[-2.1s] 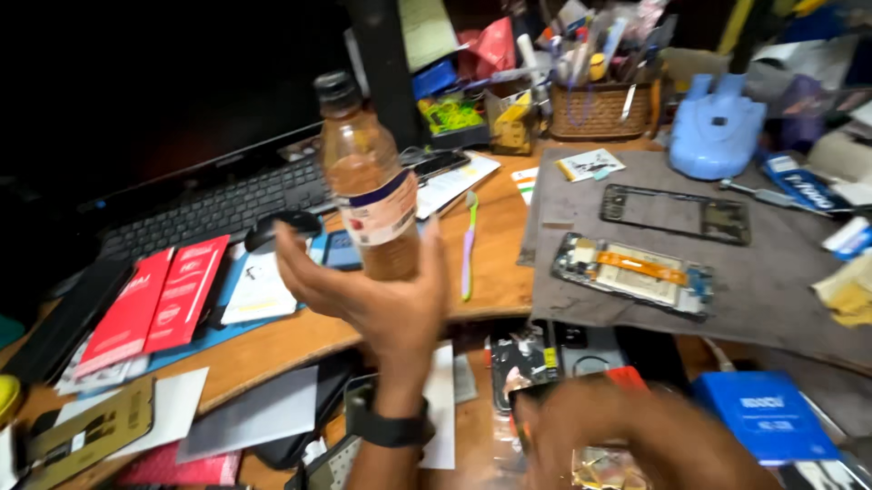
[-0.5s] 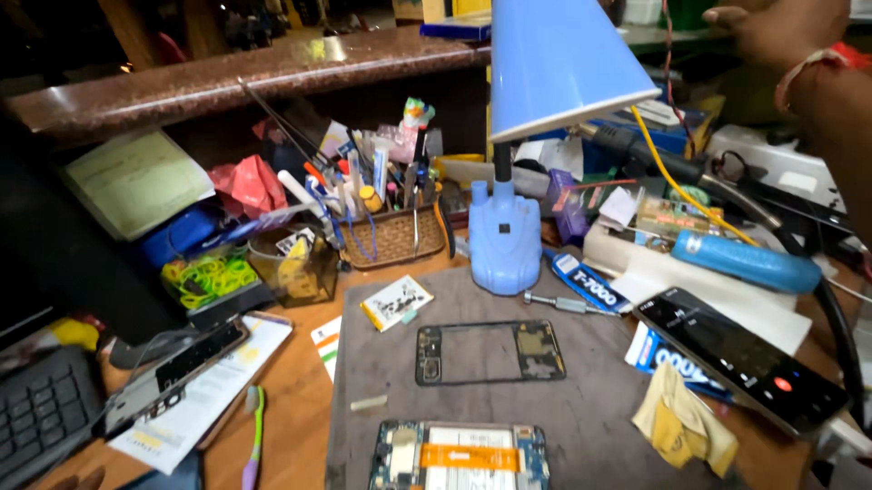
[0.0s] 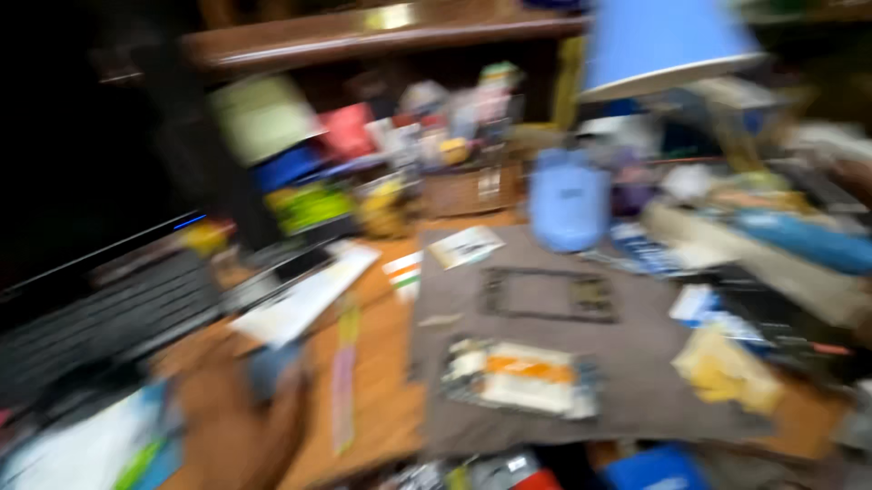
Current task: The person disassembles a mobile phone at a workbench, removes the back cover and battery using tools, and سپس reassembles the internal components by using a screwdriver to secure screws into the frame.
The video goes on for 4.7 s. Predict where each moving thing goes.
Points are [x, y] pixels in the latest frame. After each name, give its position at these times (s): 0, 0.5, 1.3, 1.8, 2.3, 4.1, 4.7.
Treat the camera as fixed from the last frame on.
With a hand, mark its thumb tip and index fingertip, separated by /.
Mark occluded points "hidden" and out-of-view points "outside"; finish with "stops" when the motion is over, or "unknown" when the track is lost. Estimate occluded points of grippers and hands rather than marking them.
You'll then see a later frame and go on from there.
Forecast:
left hand: [297, 376]/[240, 341] outside unknown
right hand: [742, 103]/[754, 113] [360, 410]/[367, 389] outside unknown

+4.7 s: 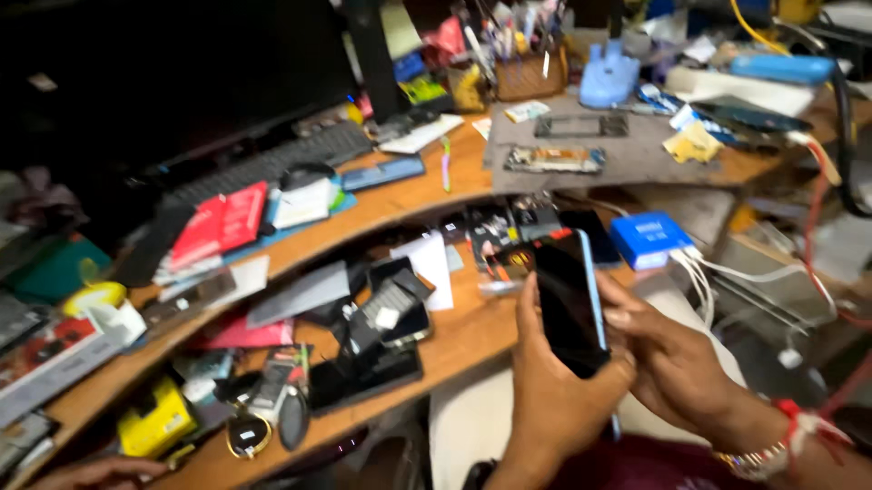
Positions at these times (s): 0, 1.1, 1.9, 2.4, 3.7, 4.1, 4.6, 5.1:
light blue smartphone: [570, 306] [598, 337] [625, 335] [662, 325] [644, 357] [646, 429] [650, 439] [645, 441]
black band: [582, 361] [611, 380] [627, 388] [677, 350] hidden hidden hidden hidden
left hand: [627, 358]/[537, 276] [648, 379]/[549, 289] [652, 392]/[552, 284] [641, 364]/[620, 337] [526, 332]/[568, 319] [549, 394]/[665, 410] [542, 404]/[659, 416] [550, 405]/[657, 419]
right hand: [616, 318]/[565, 279] [637, 346]/[582, 309] [626, 339]/[598, 317] [657, 302]/[635, 289] [644, 342]/[626, 321] [656, 389]/[649, 331] [661, 397]/[649, 353] [665, 393]/[647, 357]

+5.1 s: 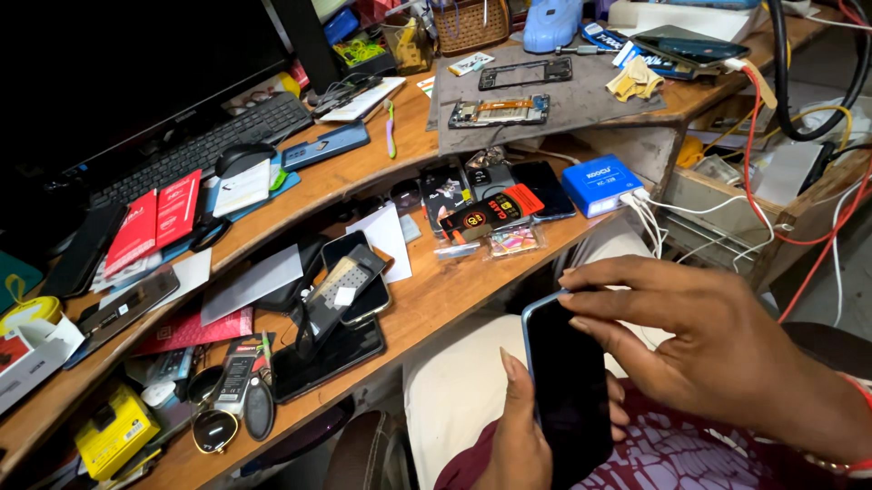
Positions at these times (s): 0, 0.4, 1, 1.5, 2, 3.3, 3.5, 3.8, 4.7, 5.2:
light blue smartphone: [568, 387] [569, 390] [579, 389] [586, 393] [588, 393] [594, 392] [595, 390] [594, 387] [556, 333] [554, 333]
left hand: [496, 360]/[597, 359] [502, 364]/[596, 362] [524, 359]/[600, 358] [527, 358]/[606, 367] [528, 357]/[606, 368] [534, 360]/[611, 388] [537, 360]/[612, 385] [534, 358]/[610, 384] [553, 382]/[542, 321] [545, 378]/[555, 334]
right hand: [591, 336]/[572, 305] [595, 333]/[575, 308] [612, 314]/[596, 288] [621, 312]/[607, 297] [620, 312]/[611, 298] [632, 319]/[616, 311] [634, 319]/[619, 313] [628, 313]/[619, 311] [578, 375]/[571, 280] [566, 370]/[553, 277]

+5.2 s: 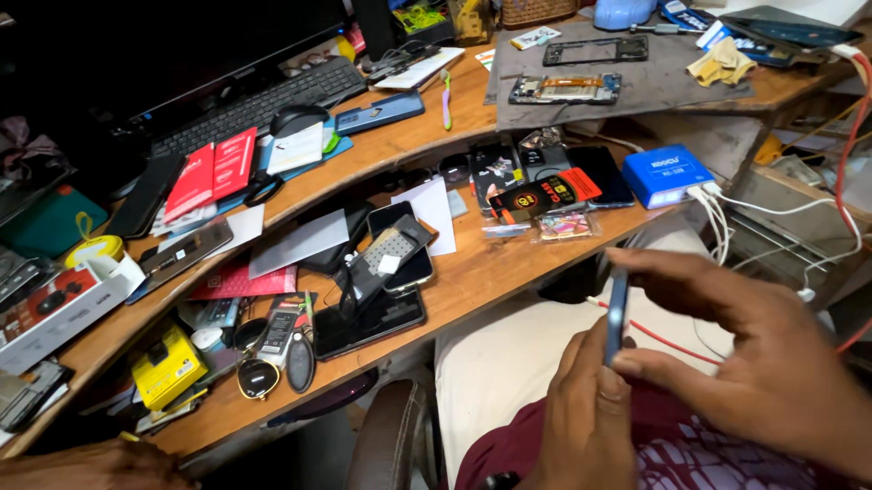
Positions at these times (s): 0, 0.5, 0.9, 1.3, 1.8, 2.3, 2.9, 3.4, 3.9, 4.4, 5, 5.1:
light blue smartphone: [616, 321] [644, 340] [627, 319] [624, 326] [654, 339] [634, 320] [635, 323] [638, 324] [585, 282] [640, 281] [602, 275] [603, 275]
left hand: [605, 366]/[612, 323] [620, 299]/[653, 288] [593, 337]/[688, 288] [570, 319]/[710, 281] [673, 343]/[661, 267] [683, 336]/[639, 242] [677, 335]/[641, 245] [677, 337]/[647, 250] [617, 263]/[574, 225] [630, 305]/[614, 228] [587, 275]/[491, 230] [590, 275]/[492, 229]
right hand: [628, 360]/[623, 262] [661, 250]/[641, 241] [700, 228]/[664, 219] [690, 233]/[661, 226] [688, 240]/[659, 238] [676, 278]/[619, 209] [671, 277]/[620, 214] [670, 289]/[625, 220] [642, 274]/[601, 224] [661, 298]/[652, 260] [642, 297]/[647, 270] [644, 299]/[649, 272]

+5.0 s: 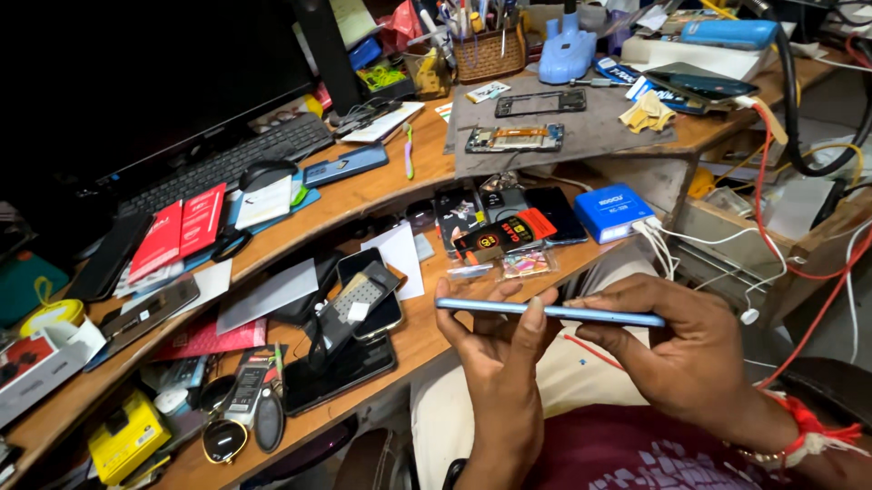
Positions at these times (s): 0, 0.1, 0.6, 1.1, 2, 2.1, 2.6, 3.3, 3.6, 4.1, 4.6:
light blue smartphone: [550, 312] [551, 312] [492, 321] [408, 205] [421, 150] [419, 156] [435, 208] [457, 252] [460, 253] [472, 253] [424, 267]
small metal razor blade: hidden hidden hidden hidden [456, 138] [463, 147] [520, 228] [535, 278] [532, 280] [545, 288] hidden
tiny blue phone button: [582, 362] [582, 362] [582, 362] [582, 362] [582, 362] [582, 362] [582, 362] [582, 362] [582, 362] [582, 362] [566, 345]
left hand: [535, 314]/[451, 274] [538, 313]/[452, 273] [498, 301]/[499, 304] [407, 175]/[414, 180] [417, 122]/[410, 132] [416, 127]/[410, 139] [441, 182]/[422, 188] [460, 217]/[440, 222] [464, 220]/[442, 227] [478, 227]/[458, 228] [445, 229]/[402, 244]
right hand: [588, 331]/[589, 305] [589, 333]/[591, 308] [562, 346]/[548, 316] [543, 148]/[542, 140] [461, 127]/[465, 126] [452, 124]/[456, 120] [516, 210]/[512, 196] [537, 274]/[530, 252] [539, 277]/[532, 255] [554, 284]/[546, 271] [493, 277]/[490, 273]

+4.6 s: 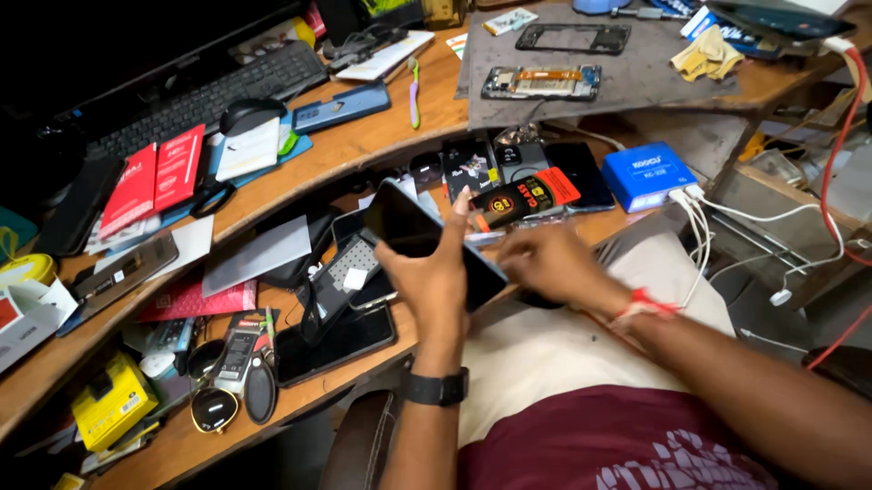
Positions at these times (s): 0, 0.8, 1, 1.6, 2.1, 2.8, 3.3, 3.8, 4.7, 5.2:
light blue smartphone: [435, 245] [491, 268] [500, 313] [516, 332] [476, 244] [245, 215] [265, 208] [352, 216] [567, 220] [605, 245]
tiny blue phone button: [576, 324] [557, 297] [561, 321] [574, 391] hidden hidden hidden hidden hidden hidden
left hand: [463, 203]/[410, 215] [541, 254]/[458, 266] [546, 291]/[467, 296] [557, 324]/[483, 314] [510, 231]/[431, 237] [247, 178]/[235, 184] [261, 178]/[256, 185] [354, 186]/[342, 190] [610, 294]/[513, 178] [643, 326]/[561, 200]
right hand: [512, 255]/[509, 250] [558, 301]/[553, 295] [563, 349]/[561, 343] [575, 385]/[568, 380] [539, 277]/[539, 281] [433, 159]/[429, 164] [469, 193]/[461, 188] [439, 54]/[447, 57] [592, 294]/[575, 206] [609, 316]/[602, 219]

